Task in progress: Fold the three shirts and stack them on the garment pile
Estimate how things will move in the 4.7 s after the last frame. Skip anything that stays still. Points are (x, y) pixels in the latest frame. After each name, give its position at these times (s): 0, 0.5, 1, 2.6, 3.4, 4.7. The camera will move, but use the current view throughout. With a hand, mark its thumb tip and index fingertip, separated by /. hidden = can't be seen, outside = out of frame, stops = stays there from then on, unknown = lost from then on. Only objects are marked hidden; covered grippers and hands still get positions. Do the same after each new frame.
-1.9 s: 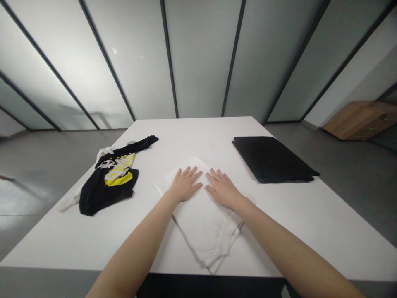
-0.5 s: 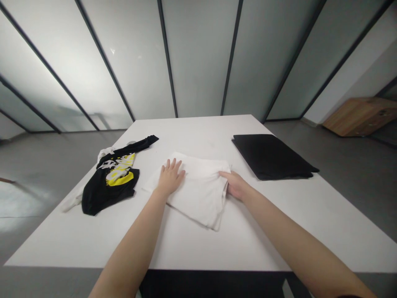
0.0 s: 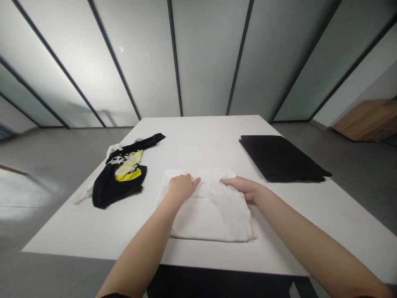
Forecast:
folded white shirt: (208, 205) (214, 162) (285, 148) (275, 156) (283, 160) (282, 160)
black shirt with yellow and white print: (123, 172) (123, 172) (123, 172) (123, 172) (123, 172) (145, 158)
left hand: (198, 180)/(187, 182) (210, 179)/(207, 184) (213, 180)/(212, 186) (212, 181)/(213, 187) (213, 184)/(212, 191) (165, 157)/(165, 157)
right hand: (218, 184)/(213, 184) (228, 142)/(219, 145) (310, 146)/(291, 137) (278, 153)/(283, 151) (245, 161)/(252, 153) (228, 176)/(222, 176)

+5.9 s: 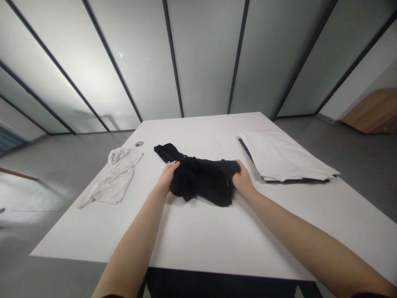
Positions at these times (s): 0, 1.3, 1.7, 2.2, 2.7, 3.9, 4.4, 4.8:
black shirt with yellow and white print: (202, 178) (194, 178) (199, 182) (196, 182) (197, 182) (207, 219) (196, 190) (179, 167)
left hand: (180, 162)/(183, 164) (149, 157)/(159, 162) (189, 172)/(187, 162) (168, 162)/(168, 164) (176, 171)/(171, 157) (207, 200)/(205, 198) (174, 163)/(174, 170) (149, 158)/(157, 158)

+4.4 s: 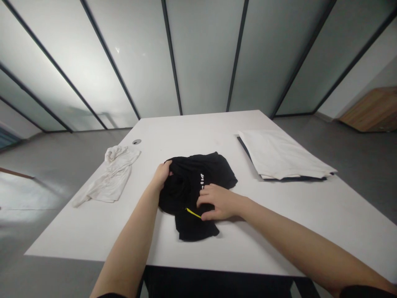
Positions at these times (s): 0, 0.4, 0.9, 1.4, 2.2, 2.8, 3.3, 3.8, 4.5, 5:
black shirt with yellow and white print: (194, 189) (177, 166) (191, 160) (189, 160) (202, 203) (205, 216) (210, 212) (215, 220) stops
left hand: (172, 161)/(171, 168) (147, 156)/(154, 156) (182, 178)/(182, 180) (167, 156)/(168, 157) (187, 181)/(186, 184) (173, 169)/(172, 168) (147, 157)/(149, 161) (167, 167)/(169, 160) (167, 170)/(167, 169) (169, 169)/(170, 165)
right hand: (202, 219)/(199, 210) (222, 167)/(219, 161) (215, 182)/(208, 169) (223, 169)/(221, 168) (217, 169)/(216, 171) (221, 173)/(222, 173) (235, 162)/(240, 163) (217, 180)/(223, 182) (225, 175)/(224, 174) (217, 173)/(213, 175)

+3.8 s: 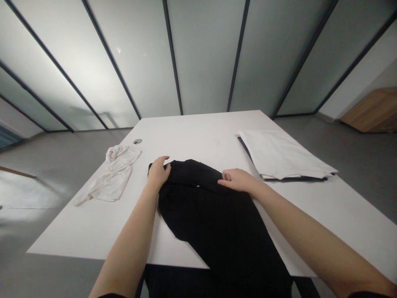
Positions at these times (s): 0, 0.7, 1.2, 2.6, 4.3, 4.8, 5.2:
black shirt with yellow and white print: (215, 219) (215, 220) (215, 222) (216, 222) (209, 202) (210, 198) (210, 197)
left hand: (167, 166)/(169, 159) (167, 169)/(168, 168) (170, 168)/(171, 164) (178, 166)/(177, 167) unknown
right hand: (218, 180)/(224, 182) (225, 174)/(224, 174) (218, 173)/(214, 174) (219, 176)/(217, 175) (228, 150)/(229, 151) (238, 141)/(238, 139) (212, 184)/(208, 176)

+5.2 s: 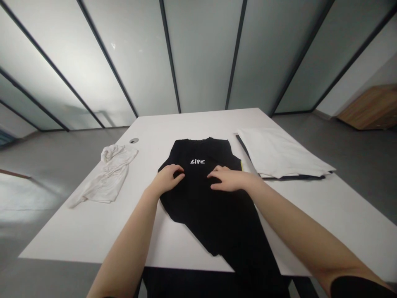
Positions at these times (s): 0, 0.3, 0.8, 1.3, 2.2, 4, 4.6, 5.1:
black shirt with yellow and white print: (208, 197) (205, 191) (204, 187) (205, 186) (203, 172) (203, 165) (203, 162) (203, 157)
left hand: (182, 175)/(183, 173) (181, 175)/(180, 165) (164, 167)/(155, 163) (171, 183)/(172, 170) (172, 175)/(174, 162) (167, 167)/(164, 164) (165, 164)/(166, 162) (160, 160)/(161, 160)
right hand: (210, 184)/(206, 176) (203, 179)/(201, 167) (222, 162)/(229, 150) (224, 180)/(227, 169) (224, 167)/(229, 155) unknown

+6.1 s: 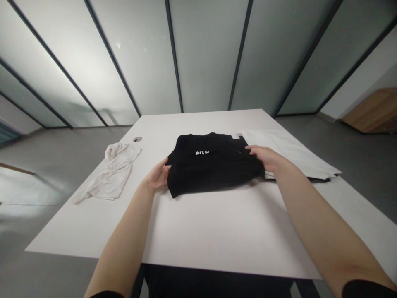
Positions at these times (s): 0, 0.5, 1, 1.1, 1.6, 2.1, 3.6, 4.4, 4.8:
black shirt with yellow and white print: (209, 164) (209, 167) (209, 168) (210, 168) (205, 156) (206, 156) (204, 158) (206, 154) (207, 154)
left hand: (171, 160)/(177, 166) (170, 162)/(171, 162) (176, 170)/(178, 171) (180, 169)/(182, 171) (158, 157)/(161, 154) (160, 154)/(168, 157) (177, 167)/(176, 170) (169, 160)/(165, 162) (162, 157)/(156, 159)

